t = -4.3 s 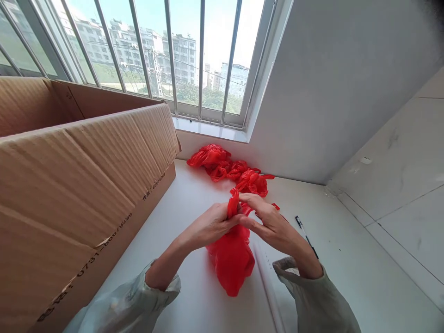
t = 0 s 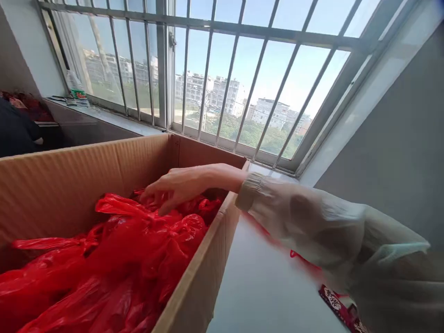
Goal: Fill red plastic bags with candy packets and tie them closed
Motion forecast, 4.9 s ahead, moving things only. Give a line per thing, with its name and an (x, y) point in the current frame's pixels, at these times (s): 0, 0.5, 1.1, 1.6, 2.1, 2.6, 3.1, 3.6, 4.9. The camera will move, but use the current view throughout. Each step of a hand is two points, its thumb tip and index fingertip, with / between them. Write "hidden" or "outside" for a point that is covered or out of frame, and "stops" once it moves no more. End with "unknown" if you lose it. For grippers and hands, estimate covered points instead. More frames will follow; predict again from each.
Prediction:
red plastic bag of candy: hidden (260, 199) (280, 229) (302, 320) (319, 326) outside outside outside outside
right hand: (164, 215)/(147, 207) (269, 203)/(267, 188) (304, 222)/(297, 214) (310, 315)/(306, 291) (346, 317)/(351, 325) (334, 320)/(326, 322) (385, 302)/(377, 291) (406, 296)/(414, 278) outside

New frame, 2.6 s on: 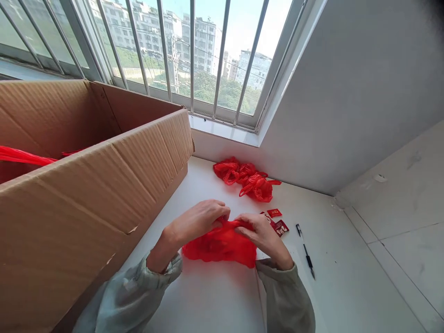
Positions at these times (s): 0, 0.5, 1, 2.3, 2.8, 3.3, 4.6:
red plastic bag of candy: (221, 245) (234, 231) (243, 238) (229, 242) (224, 246) (220, 244) (229, 244)
left hand: (221, 221)/(222, 229) (211, 212)/(208, 215) (205, 239)/(209, 258) unknown
right hand: (236, 228)/(233, 230) (270, 209)/(272, 205) (288, 204)/(299, 193) (234, 267)/(236, 260) (254, 247)/(252, 249) (234, 244)/(231, 249) unknown

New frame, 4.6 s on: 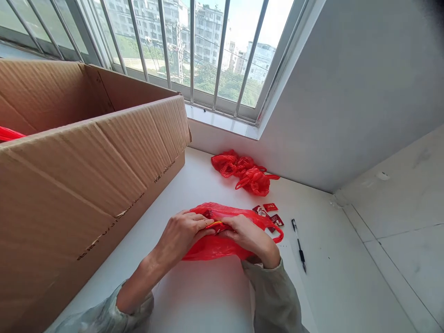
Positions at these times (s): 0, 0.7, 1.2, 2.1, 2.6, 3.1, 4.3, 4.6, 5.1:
red plastic bag of candy: (219, 233) (219, 235) (214, 227) (214, 230) (211, 232) (209, 232) (213, 243) (207, 238) (207, 237)
small red candy packet: (270, 207) (270, 207) (270, 207) (275, 205) (244, 216) hidden hidden hidden hidden
left hand: (214, 227)/(216, 225) (197, 250)/(203, 234) (195, 250)/(182, 255) (186, 233)/(177, 252) (181, 236)/(182, 242) (179, 241)/(190, 237) (164, 256)/(202, 228) (166, 242)/(200, 216) (169, 226)/(191, 224)

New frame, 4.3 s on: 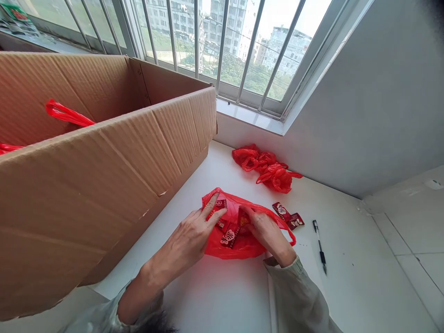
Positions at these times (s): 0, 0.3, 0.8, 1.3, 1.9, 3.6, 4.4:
red plastic bag of candy: (234, 228) (230, 222) (233, 221) (244, 215) (232, 207) (239, 219) (242, 228)
left hand: (193, 232)/(226, 212) (195, 220)/(226, 201) (203, 206)/(221, 207) (206, 154)/(233, 148) (237, 175)/(224, 149) (259, 177)/(259, 205) (245, 203)/(243, 210)
right hand: (253, 223)/(239, 210) (252, 214)/(237, 204) (290, 203)/(286, 193) (329, 181)/(333, 161) (282, 191)/(278, 184) (275, 187)/(273, 189) (260, 198)/(247, 188)

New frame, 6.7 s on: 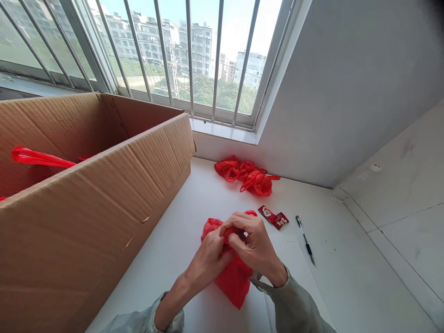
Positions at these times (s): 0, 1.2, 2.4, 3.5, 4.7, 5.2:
red plastic bag of candy: (230, 268) (234, 262) (215, 259) hidden outside hidden
left hand: (236, 246)/(236, 247) (228, 256)/(217, 255) (219, 234)/(220, 239) unknown
right hand: (235, 235)/(222, 241) (243, 235)/(230, 235) (232, 233)/(226, 237) unknown

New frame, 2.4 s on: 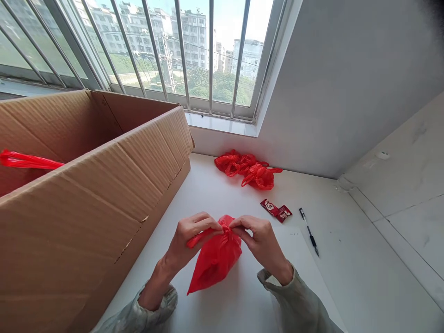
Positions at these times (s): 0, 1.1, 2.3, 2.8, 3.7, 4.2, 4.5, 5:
red plastic bag of candy: (216, 256) hidden outside hidden hidden hidden hidden hidden
red plastic bag of candy: (260, 176) (260, 176) hidden (255, 177) (222, 208) (218, 212) (225, 213) (222, 216)

